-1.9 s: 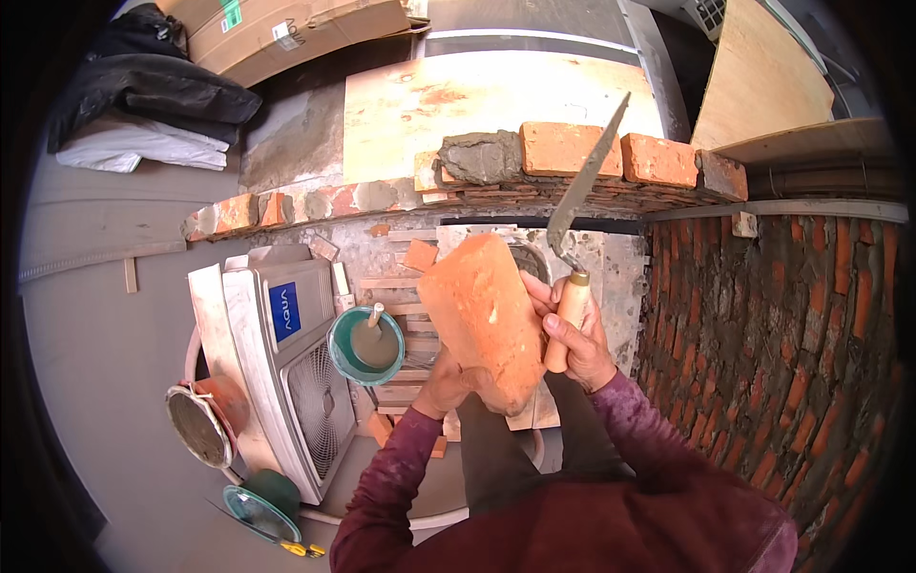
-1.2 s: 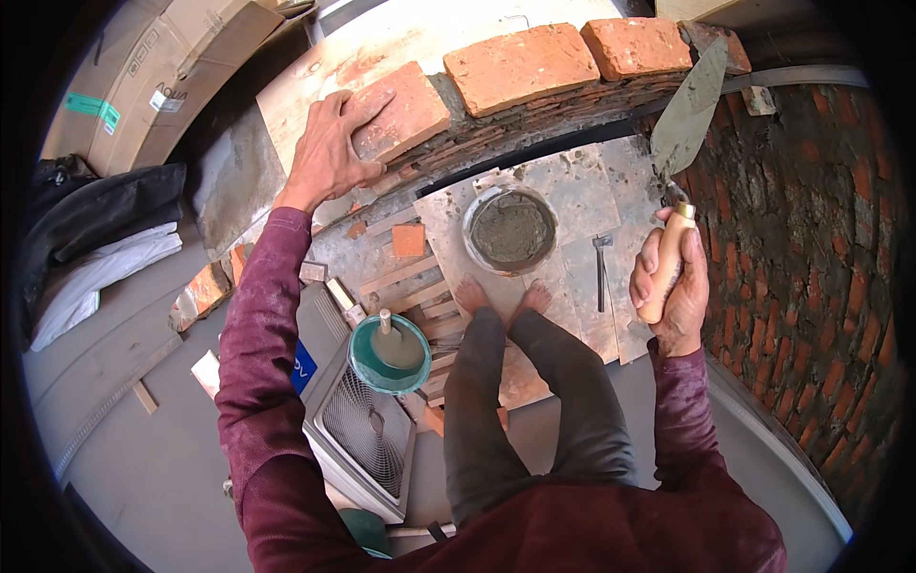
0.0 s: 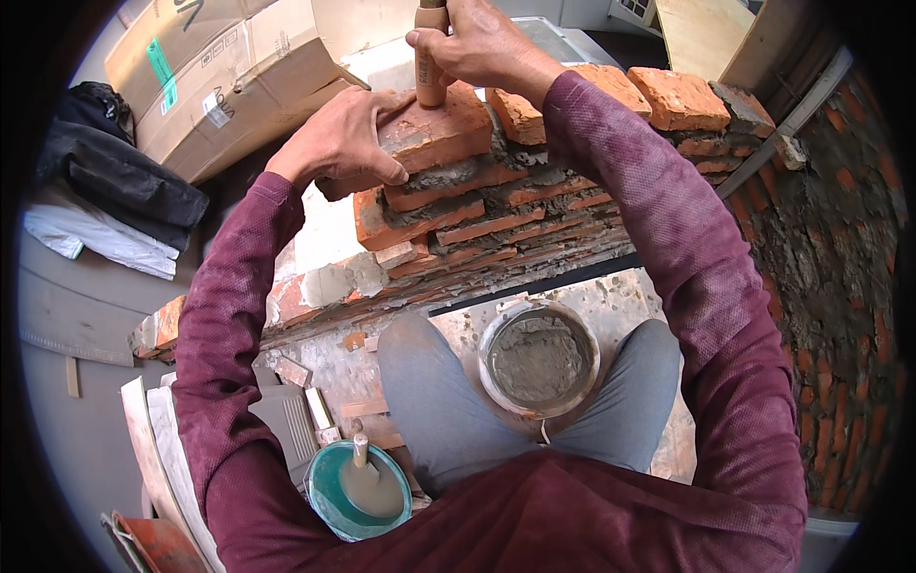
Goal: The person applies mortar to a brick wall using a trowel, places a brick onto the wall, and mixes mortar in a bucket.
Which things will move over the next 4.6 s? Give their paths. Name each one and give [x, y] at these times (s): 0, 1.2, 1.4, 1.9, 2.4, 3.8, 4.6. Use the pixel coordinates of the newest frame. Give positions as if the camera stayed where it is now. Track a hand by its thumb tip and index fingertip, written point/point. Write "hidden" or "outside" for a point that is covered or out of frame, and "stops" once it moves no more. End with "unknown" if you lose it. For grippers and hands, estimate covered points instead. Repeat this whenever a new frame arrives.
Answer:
steel trowel with wooden handle: [431, 29] [439, 42] [568, 51] [470, 225] [552, 198] [635, 99] [533, 22]
left hand: [387, 170]/[409, 99] [398, 159]/[393, 99] [385, 162]/[382, 102] [398, 153]/[422, 114] [398, 151]/[423, 112] [424, 167]/[431, 126] [504, 200]/[476, 127]
right hand: [420, 28]/outside [433, 28]/outside [564, 97]/[543, 84] [525, 237]/[525, 222] [614, 209]/[616, 197] [705, 108]/[715, 111] [600, 17]/[592, 11]

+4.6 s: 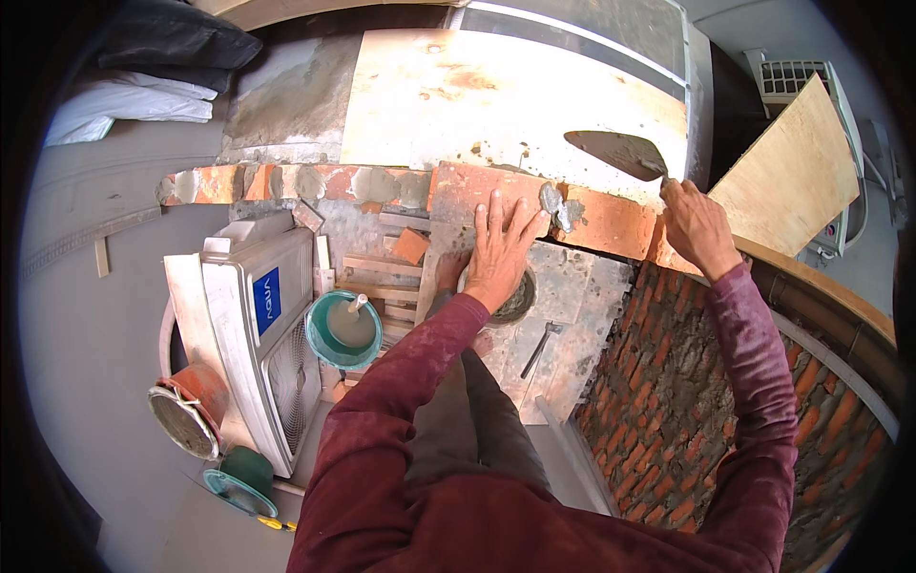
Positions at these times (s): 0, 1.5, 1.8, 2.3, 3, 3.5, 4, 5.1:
steel trowel with wooden handle: [637, 158] [587, 155] [551, 159] [540, 148] [616, 222] [555, 254] [584, 251] [495, 297]
left hand: [528, 257]/[541, 211] [500, 223]/[531, 208] [501, 222]/[532, 207] [501, 227]/[528, 209] [493, 227]/[506, 206] [493, 227]/[512, 204] [494, 214]/[508, 196] [500, 221]/[506, 200]
right hand: [673, 205]/[676, 193] [626, 211]/[629, 200] [583, 201]/[589, 194] [608, 171]/[592, 167] [609, 300]/[617, 283] [554, 309]/[554, 316] [598, 297]/[604, 305] [491, 319]/[492, 316]

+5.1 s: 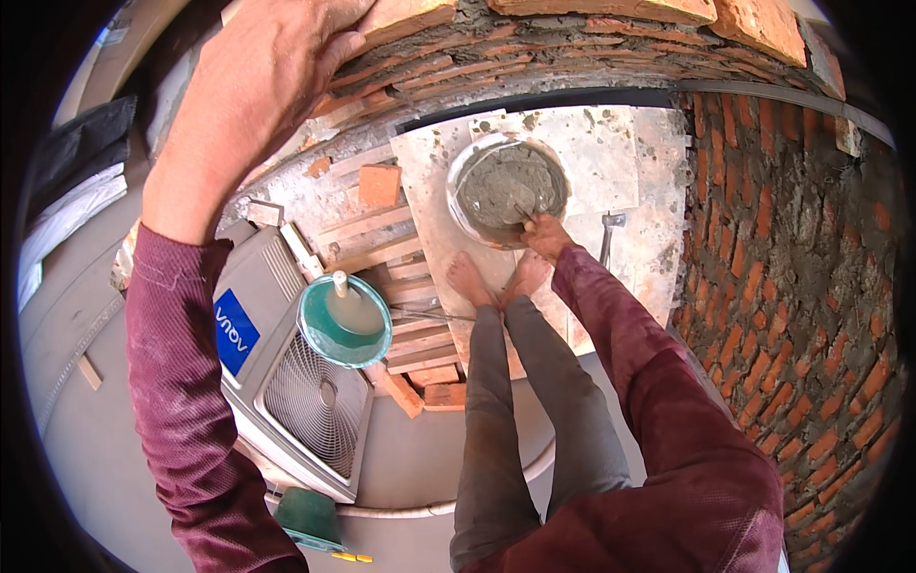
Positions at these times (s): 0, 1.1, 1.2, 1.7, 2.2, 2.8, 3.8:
steel trowel with wooden handle: [521, 205] outside outside [540, 49] hidden outside [605, 44]
left hand: [357, 37]/outside [362, 57]/outside [357, 62]/outside [339, 63]/[392, 5] [338, 72]/[392, 6] [337, 111]/[390, 18] [331, 74]/[383, 3]
right hand: [526, 236]/[527, 231] [673, 110]/[608, 136] [692, 101]/[615, 135] [617, 180]/[632, 174] unknown

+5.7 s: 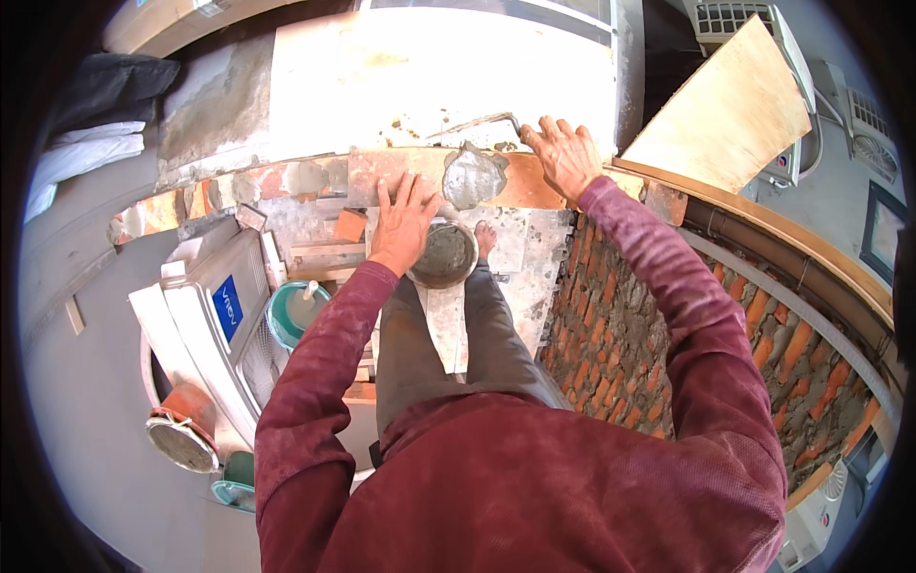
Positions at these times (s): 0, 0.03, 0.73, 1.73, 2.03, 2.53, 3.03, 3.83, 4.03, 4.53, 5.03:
steel trowel with wooden handle: [491, 119] [488, 124] [513, 217] [468, 192] [575, 220] [609, 237] [460, 256] [439, 267] [436, 262] [476, 285] [615, 203]
left hand: [420, 219]/[436, 195] [419, 220]/[435, 196] [417, 187]/[413, 177] [393, 215]/[417, 189] [393, 218]/[418, 188] [400, 229]/[414, 193] [419, 405]/[408, 381] [409, 406]/[400, 389] [407, 406]/[399, 389] [414, 401]/[403, 384] [432, 385]/[415, 372]
right hand: [549, 153]/[532, 132] [548, 157]/[529, 134] [575, 284]/[566, 261] [470, 232]/[464, 238] [557, 265]/[561, 262] [595, 291]/[604, 276] [471, 275]/[474, 264] [442, 292]/[441, 286] [441, 290]/[439, 283] [502, 322]/[493, 311] [628, 247]/[633, 231]

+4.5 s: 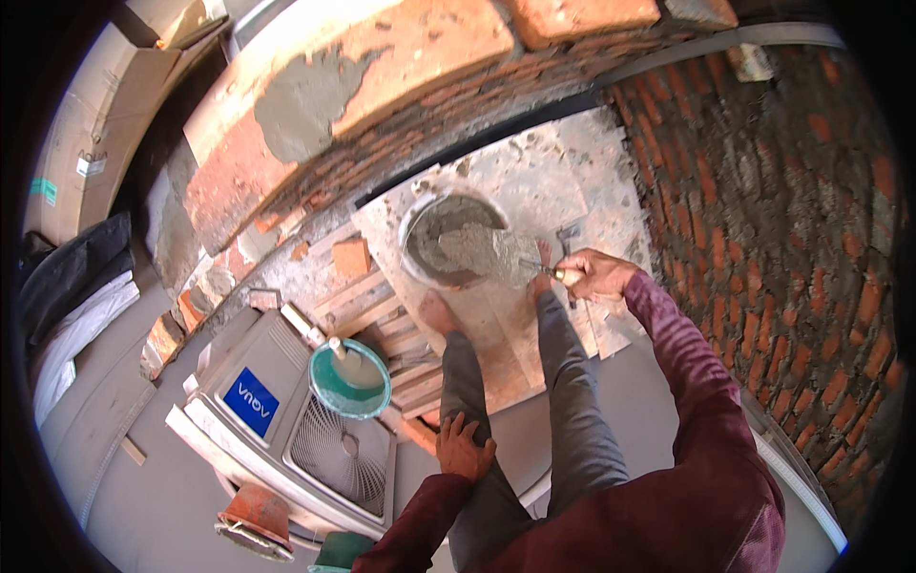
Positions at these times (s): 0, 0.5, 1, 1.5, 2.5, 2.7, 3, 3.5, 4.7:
steel trowel with wooden handle: [512, 258] outside [573, 47] [579, 52] [469, 259] [467, 259] [479, 258] [670, 11] [574, 76]
left hand: [492, 443]/[475, 422] [509, 417]/[486, 403] [507, 415]/[485, 403] [505, 413]/[485, 402] [488, 442]/[472, 426] [487, 445]/[472, 428] [484, 444]/[468, 427] [500, 419]/[477, 405] [498, 408]/[481, 397]
right hand: [574, 296]/[556, 285] [695, 63]/[680, 27] [638, 102]/[649, 125] [642, 102]/[649, 130] [478, 279]/[486, 275] [490, 283]/[489, 277] [523, 289]/[510, 274] [758, 109]/[747, 78] [628, 131]/[644, 142]

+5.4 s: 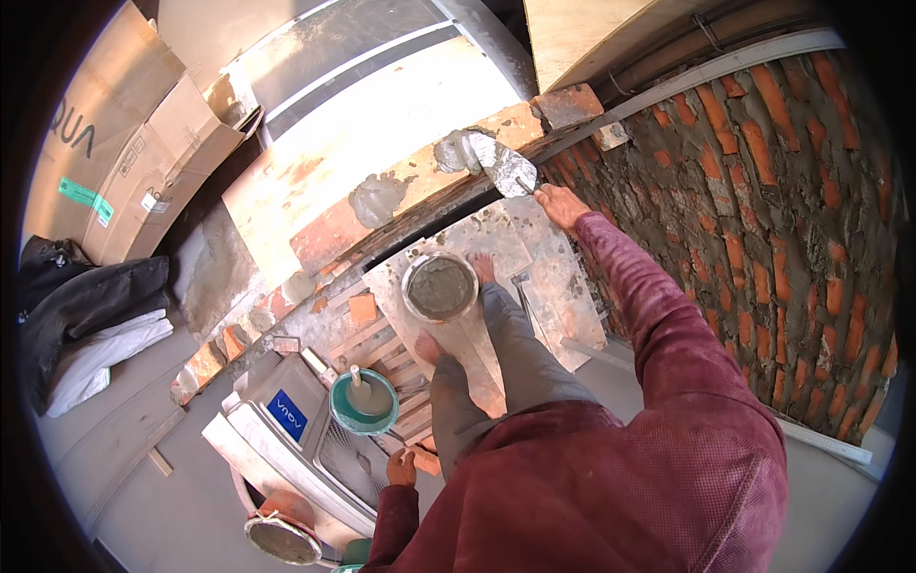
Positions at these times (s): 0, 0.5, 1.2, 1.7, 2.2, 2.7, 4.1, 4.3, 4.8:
steel trowel with wooden handle: [511, 172] [487, 186] [510, 94] [553, 147] [461, 271] [454, 291] [572, 149] [579, 122] [557, 146]
left hand: [413, 451]/[406, 450] [458, 452]/[455, 448] [493, 448]/[489, 442] [470, 452]/[464, 445] [522, 412]/[480, 406] [500, 419]/[483, 410] [475, 394]/[456, 382] [471, 394]/[453, 385] [450, 378]/[435, 370]
right hand: [536, 191]/[545, 199] [509, 206]/[517, 210] [550, 97]/[548, 98] [590, 172]/[584, 158] [492, 272]/[487, 264] [471, 299]/[465, 291] [618, 190]/[609, 175] [617, 155]/[613, 140] [576, 176]/[580, 180]

